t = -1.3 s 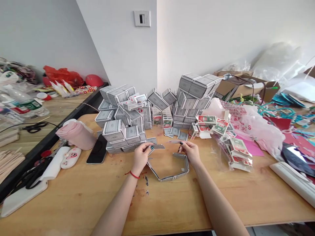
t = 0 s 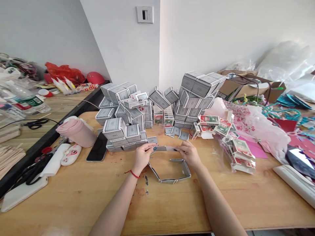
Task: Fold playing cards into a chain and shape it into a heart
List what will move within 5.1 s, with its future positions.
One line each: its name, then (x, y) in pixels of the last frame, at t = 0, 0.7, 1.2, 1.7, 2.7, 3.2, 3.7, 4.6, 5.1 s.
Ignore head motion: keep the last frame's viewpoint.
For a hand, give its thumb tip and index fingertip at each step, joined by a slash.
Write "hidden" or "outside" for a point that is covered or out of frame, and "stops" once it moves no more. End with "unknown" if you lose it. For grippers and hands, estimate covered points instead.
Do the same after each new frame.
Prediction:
chain of folded playing cards: (169, 169) (170, 170) (170, 170) (170, 170) (167, 176) (168, 176) (170, 170) (170, 170) (173, 170)
single folded playing card: (172, 149) (174, 152) (171, 152) (170, 151) (162, 149) (162, 151) (159, 147) hidden hidden
left hand: (154, 149)/(157, 146) (155, 149)/(158, 147) (156, 149)/(159, 147) (156, 149)/(158, 148) (158, 150)/(160, 148) (157, 150)/(159, 150) (153, 149)/(157, 146) (166, 166)/(164, 162) (167, 163)/(167, 163)
right hand: (178, 149)/(174, 150) (180, 150)/(173, 150) (176, 151)/(169, 150) (174, 150)/(168, 150) (166, 150)/(163, 141) (167, 150)/(163, 150) (178, 167)/(171, 162) (176, 150)/(176, 152) (178, 150)/(178, 153)

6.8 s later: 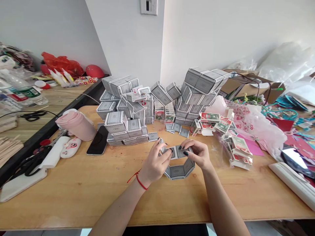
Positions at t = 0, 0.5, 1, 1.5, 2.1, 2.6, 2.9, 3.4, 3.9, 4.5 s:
left hand: (170, 158)/(174, 157) (167, 156)/(173, 153) (162, 155)/(166, 155) (164, 156)/(168, 159) (163, 155)/(166, 157) (160, 152)/(165, 154) (164, 156)/(166, 160) (165, 158)/(165, 161) (165, 157)/(166, 161) (164, 157)/(167, 150)
right hand: (186, 153)/(185, 151) (179, 153)/(174, 148) (181, 150)/(179, 150) (182, 152)/(179, 153) (179, 154)/(177, 154) (177, 150)/(174, 147) (177, 150)/(174, 149) (175, 152)/(172, 152) stops

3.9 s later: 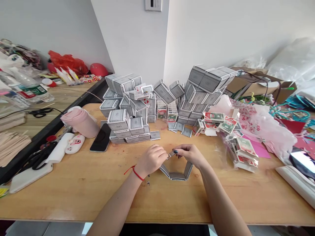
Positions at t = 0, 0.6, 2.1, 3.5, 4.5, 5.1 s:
chain of folded playing cards: (176, 165) (174, 165) (168, 158) (164, 153) (167, 153) (167, 154)
left hand: (167, 156)/(167, 160) (166, 156)/(169, 150) (156, 141)/(162, 140) (149, 142)/(157, 143) (148, 143)/(157, 145) (141, 98)/(144, 97)
right hand: (175, 151)/(173, 151) (175, 152)/(172, 152) (177, 142)/(174, 144) (182, 140)/(171, 141) (185, 140)/(175, 142) (184, 140)/(177, 142)

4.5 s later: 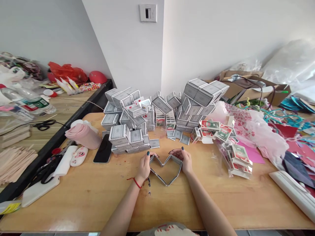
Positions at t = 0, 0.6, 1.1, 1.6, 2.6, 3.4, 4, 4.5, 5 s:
chain of folded playing cards: (166, 169) (166, 170) (169, 172) (169, 172) (164, 169) (159, 174) (158, 177) (160, 177) (161, 178)
short strip of interlocked playing cards: (138, 108) (138, 107) (147, 151) (163, 164) (188, 164) (165, 162) (164, 163) (165, 162) (165, 161)
left hand: (149, 155)/(157, 155) (140, 116)/(143, 114) (141, 139)/(139, 143) (157, 153)/(157, 162) (156, 166)/(157, 150) (152, 146)/(158, 150) (153, 144)/(160, 148) (156, 146)/(161, 149) (157, 146)/(162, 148)
right hand: (183, 150)/(174, 152) (182, 150)/(175, 152) (183, 148)/(184, 140) (158, 174)/(163, 150) (196, 159)/(189, 144) (170, 172)/(171, 152) (170, 170)/(171, 152) (171, 168)/(172, 151) (172, 165)/(173, 151)

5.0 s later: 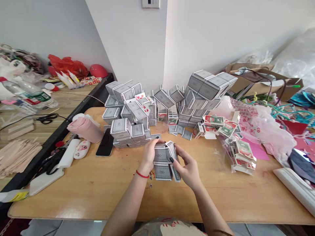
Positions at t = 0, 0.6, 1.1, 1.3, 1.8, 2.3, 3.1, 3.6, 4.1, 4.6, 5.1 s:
chain of folded playing cards: (163, 172) (162, 172) (162, 171) (163, 171) (166, 166) (166, 165) (165, 168) (166, 168) (165, 166) stops
short strip of interlocked playing cards: (166, 155) (165, 154) (165, 154) (165, 154) (166, 149) (164, 147) (163, 146) stops
left hand: (159, 140)/(164, 143) (160, 141)/(163, 144) (159, 140)/(161, 144) (159, 139)/(161, 144) (157, 142)/(156, 140) (166, 148)/(165, 144) (163, 146)/(162, 143) stops
right hand: (173, 160)/(175, 145) (173, 159)/(175, 147) (171, 159)/(172, 146) (171, 159)/(171, 146) (176, 153)/(175, 144) (172, 149)/(173, 142) stops

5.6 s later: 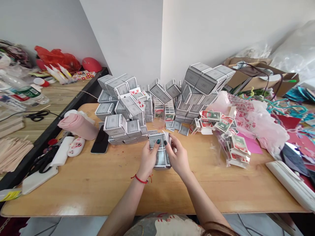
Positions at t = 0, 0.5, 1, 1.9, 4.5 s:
chain of folded playing cards: (161, 161) (161, 160) (162, 160) (158, 160) (156, 153)
left hand: (159, 142)/(160, 138) (159, 141)/(159, 137) (160, 141)/(159, 136) (155, 140)/(159, 136) (148, 144)/(152, 146)
right hand: (168, 144)/(169, 136) (167, 145)/(167, 136) (166, 145)/(165, 136) (167, 155)/(173, 136) (167, 151)/(166, 143)

